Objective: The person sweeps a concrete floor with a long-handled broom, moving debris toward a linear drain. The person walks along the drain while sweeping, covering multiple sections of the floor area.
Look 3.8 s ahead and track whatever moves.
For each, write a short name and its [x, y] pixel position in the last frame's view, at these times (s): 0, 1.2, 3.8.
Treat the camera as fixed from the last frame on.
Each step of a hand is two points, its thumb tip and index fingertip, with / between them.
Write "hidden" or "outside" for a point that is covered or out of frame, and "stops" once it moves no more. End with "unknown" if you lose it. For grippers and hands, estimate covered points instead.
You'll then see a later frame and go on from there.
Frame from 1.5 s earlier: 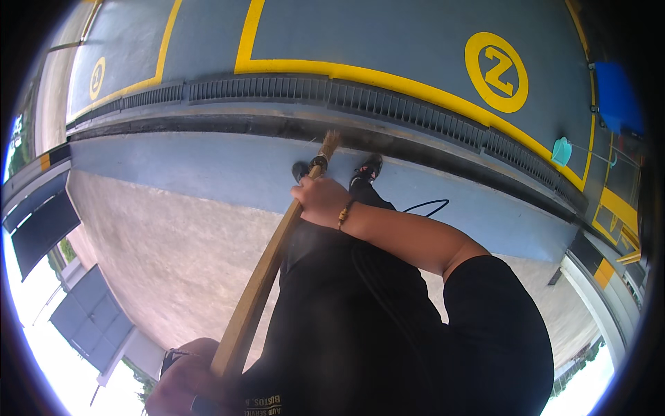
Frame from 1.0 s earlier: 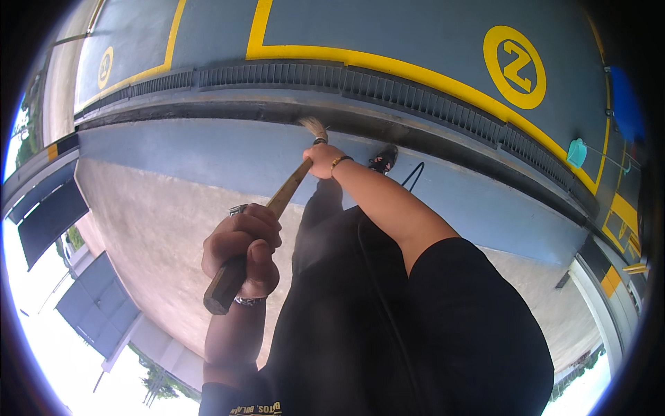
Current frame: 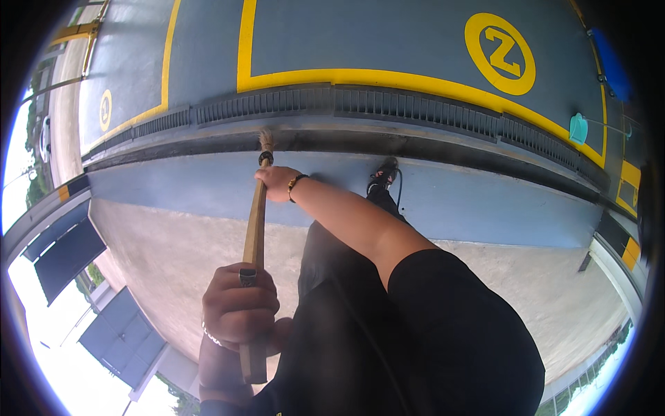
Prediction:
long wooden-handled stick broom: [259, 208] [300, 190] [331, 120]
left hand: [293, 321]/[263, 321] [344, 297]/[307, 296] [327, 132]/[324, 116]
right hand: [265, 192]/[264, 183] [294, 181]/[296, 173] [548, 93]/[551, 111]

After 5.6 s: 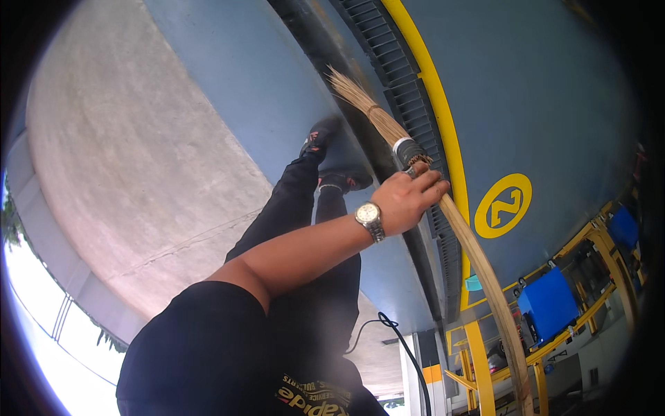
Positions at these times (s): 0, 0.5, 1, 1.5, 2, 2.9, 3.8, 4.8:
long wooden-handled stick broom: [455, 219] [414, 218] [439, 271] [412, 262] [404, 267] [427, 275] [448, 276] [445, 245]
left hand: [425, 199]/[445, 185] [390, 176]/[398, 162] [434, 211]/[437, 197] [416, 214]/[417, 201] [408, 185]/[405, 169] [418, 204]/[424, 192] [441, 221]/[447, 209] [438, 179]/[436, 165]

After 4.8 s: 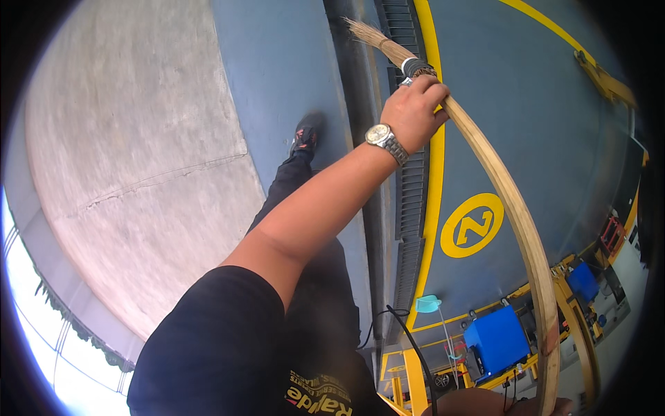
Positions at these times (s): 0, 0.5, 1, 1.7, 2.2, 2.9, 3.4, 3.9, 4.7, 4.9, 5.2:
long wooden-handled stick broom: [469, 130] [419, 208] [489, 75] [436, 218] [476, 223] [416, 218] [422, 287] [442, 282] [447, 249] [406, 227] [407, 281]
left hand: [441, 112]/[443, 93] [396, 188]/[403, 179] [427, 27]/[431, 13] [413, 195]/[418, 183] [443, 196]/[458, 186] [385, 174]/[389, 169] [400, 250]/[403, 246] [423, 222]/[433, 214] [427, 229]/[423, 225] [397, 154]/[394, 148] [406, 234]/[407, 228]

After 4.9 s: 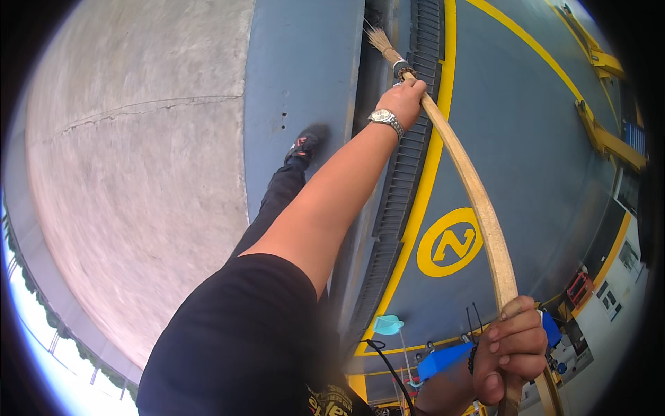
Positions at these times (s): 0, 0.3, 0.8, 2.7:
long wooden-handled stick broom: [445, 130] [426, 226] [495, 174] [371, 383]
left hand: [420, 100]/[419, 93] [407, 200]/[411, 193] [464, 150]/[470, 136] [349, 362]/[351, 363]
right hand: [490, 381]/[502, 367] outside unknown

